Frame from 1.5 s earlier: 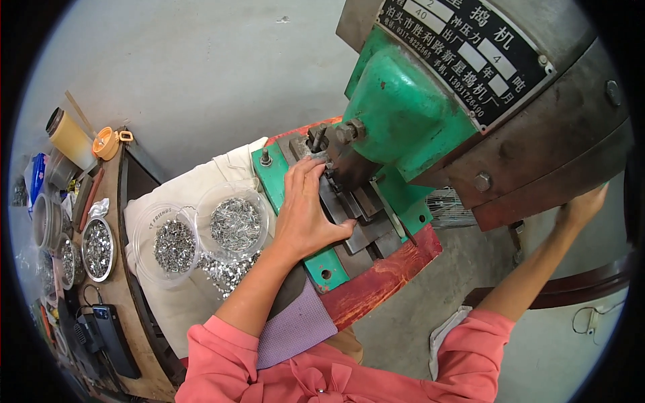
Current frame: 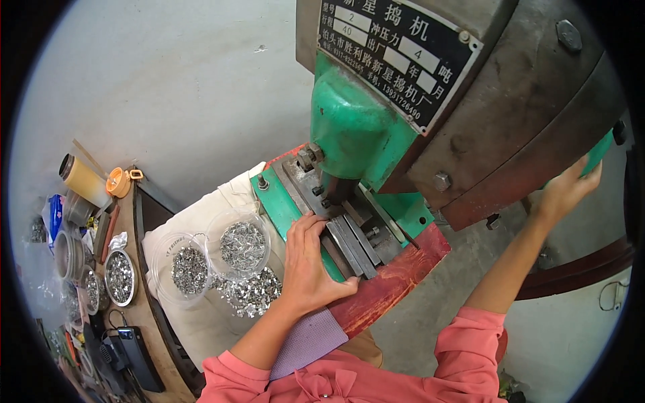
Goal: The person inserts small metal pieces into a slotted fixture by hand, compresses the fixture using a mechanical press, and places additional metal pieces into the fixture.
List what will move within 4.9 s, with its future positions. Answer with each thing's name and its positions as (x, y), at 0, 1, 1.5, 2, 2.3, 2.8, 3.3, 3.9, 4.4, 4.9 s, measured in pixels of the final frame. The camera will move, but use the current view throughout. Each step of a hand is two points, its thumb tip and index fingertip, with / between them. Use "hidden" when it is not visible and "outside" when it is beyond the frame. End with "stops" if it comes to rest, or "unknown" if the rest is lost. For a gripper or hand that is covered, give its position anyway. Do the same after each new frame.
slotted dark metal fixture bar: (348, 247) (368, 236) (381, 239) (347, 298) (246, 254) (187, 270) (276, 357) (270, 357) stops
flat plain gray metal bar: (356, 245) (374, 233) (386, 237) (348, 296) (240, 253) (246, 276) (326, 313) (306, 320) stops
green press handwheel: (599, 152) (498, 168) stops
left hand: (350, 277)/(325, 223) (363, 273)/(338, 211) (351, 285)/(341, 249) (317, 292)/(324, 287) (228, 282)/(224, 266) (188, 304)/(190, 284) (264, 370)/(264, 360) (250, 364)/(241, 356) (247, 356)/(242, 353) (238, 356)/(236, 352)
right hand: (583, 154)/(592, 152) (393, 249)/(402, 240) (385, 273)/(398, 276) (364, 315)/(370, 306) (252, 247)/(250, 243) (251, 276)/(253, 268) (345, 304)/(350, 299) (255, 350)/(253, 347) (255, 349)/(256, 345) (261, 344)/(257, 338)

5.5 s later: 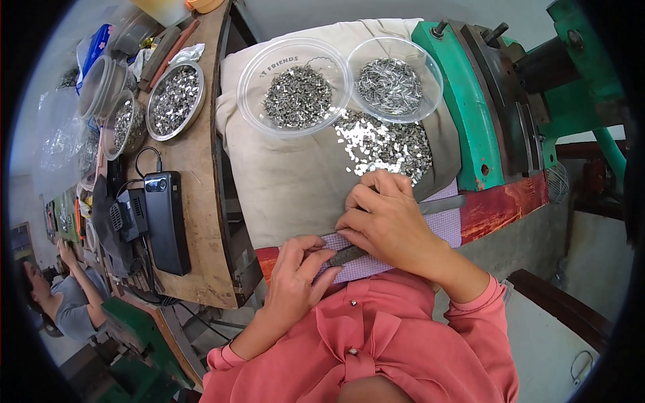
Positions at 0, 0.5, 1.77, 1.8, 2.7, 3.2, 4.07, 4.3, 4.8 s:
left hand: (335, 271)/(329, 252) (347, 323)/(350, 306) (381, 260)/(388, 240) (378, 260)/(385, 240) (289, 309)/(276, 287) (289, 311)/(278, 291) (294, 322)/(286, 304) (294, 325)/(287, 308) (295, 330)/(287, 314)
right hand: (345, 235)/(350, 227) (345, 235)/(348, 227) (357, 227)/(360, 219) (357, 229)/(359, 220) (350, 245)/(354, 240) (349, 243)/(350, 238) (351, 241)/(351, 235) stops

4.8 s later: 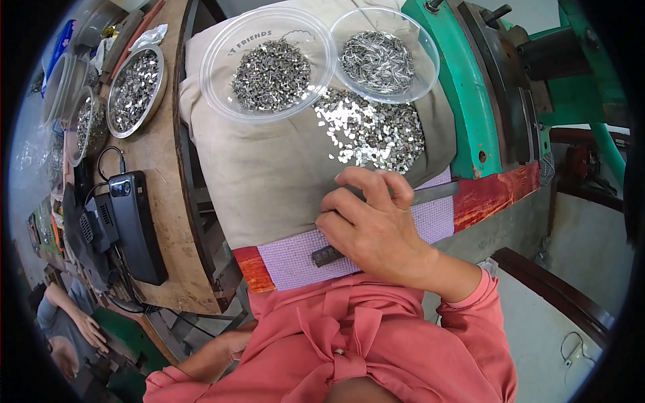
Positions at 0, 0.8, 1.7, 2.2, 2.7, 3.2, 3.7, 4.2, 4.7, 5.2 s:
slotted dark metal fixture bar: (346, 249) (346, 249) (346, 249) (346, 249) (346, 249) (346, 249) (362, 232) stops
left hand: (282, 323)/(273, 307) (280, 326)/(272, 312) (285, 335)/(276, 324) (270, 301)/(263, 288) (265, 310)/(257, 299) (317, 278)/(309, 252) (331, 248)/(332, 230) (300, 205)/(300, 196) (325, 170)/(321, 160) (310, 208)/(307, 200)
right hand: (336, 229)/(334, 224) (336, 230)/(336, 225) (339, 232)/(337, 226) (324, 232)/(325, 221) (380, 135)/(378, 121) (355, 188)/(346, 154) (379, 187)/(380, 179) (371, 187)/(372, 178) (364, 192)/(361, 187) (359, 241)/(360, 238)

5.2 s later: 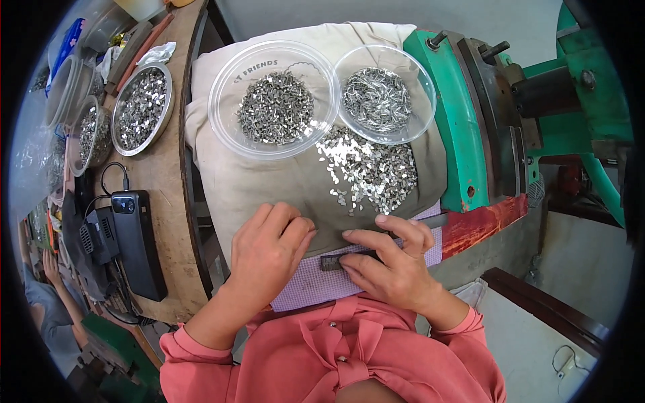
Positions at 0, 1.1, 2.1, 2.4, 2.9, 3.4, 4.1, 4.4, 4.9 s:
left hand: (306, 235)/(304, 229) (307, 237)/(304, 228) (313, 273)/(313, 265) (324, 272)/(323, 263) (326, 275)/(324, 262) (330, 274)/(325, 263) (330, 278)/(326, 262) (339, 275)/(337, 259) (347, 273)/(345, 266)
right hand: (352, 267)/(352, 264) (346, 272)/(348, 269) (350, 268)/(350, 261) (357, 270)/(357, 264) (346, 270)/(346, 265) (368, 232)/(371, 228) (367, 259)/(371, 256) (366, 265)/(369, 260) (357, 221)/(358, 214)

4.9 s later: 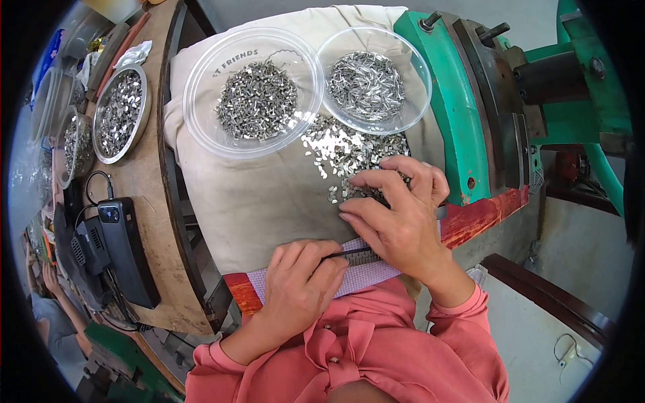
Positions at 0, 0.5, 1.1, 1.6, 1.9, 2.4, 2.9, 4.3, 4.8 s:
slotted dark metal fixture bar: (349, 259) (349, 260) (343, 261) (346, 260) (339, 260) (346, 260) (337, 264) (344, 262) (345, 260)
left hand: (341, 271)/(339, 264) (333, 274)/(336, 264) (326, 275)/(319, 261) (314, 276)/(309, 265) (322, 274)/(319, 263) (330, 275)/(325, 262) (318, 279)/(310, 263) (316, 280)/(311, 262) (329, 275)/(328, 268)
right hand: (350, 217)/(351, 210) (346, 210)/(351, 205) (361, 262)/(367, 258) (357, 272)/(354, 265) (350, 267)/(349, 265) (369, 233)/(372, 229) (346, 245)/(347, 241) (352, 213)/(353, 206) (359, 264)/(362, 260)

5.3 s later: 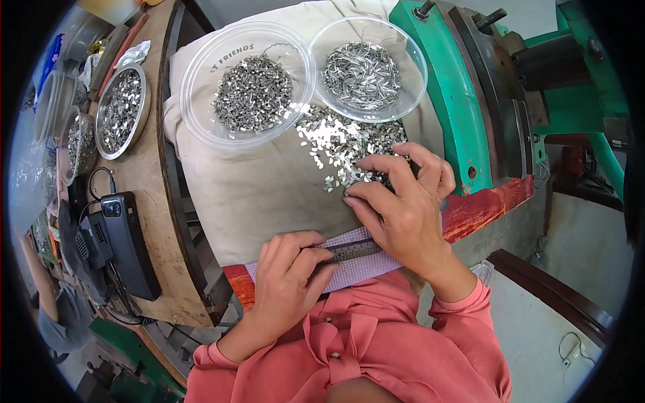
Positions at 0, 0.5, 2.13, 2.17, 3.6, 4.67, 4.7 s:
left hand: (330, 270)/(323, 257) (328, 271)/(319, 253) (289, 227)/(289, 220) (286, 227)/(286, 220) (280, 225)/(275, 215) (296, 225)/(295, 216) (296, 225)/(296, 217)
right hand: (358, 204)/(361, 195) (351, 242)/(359, 241) (363, 225)/(362, 219) (362, 219)/(362, 213) (343, 206)/(346, 197) (363, 212)/(364, 207) (368, 222)/(369, 217)

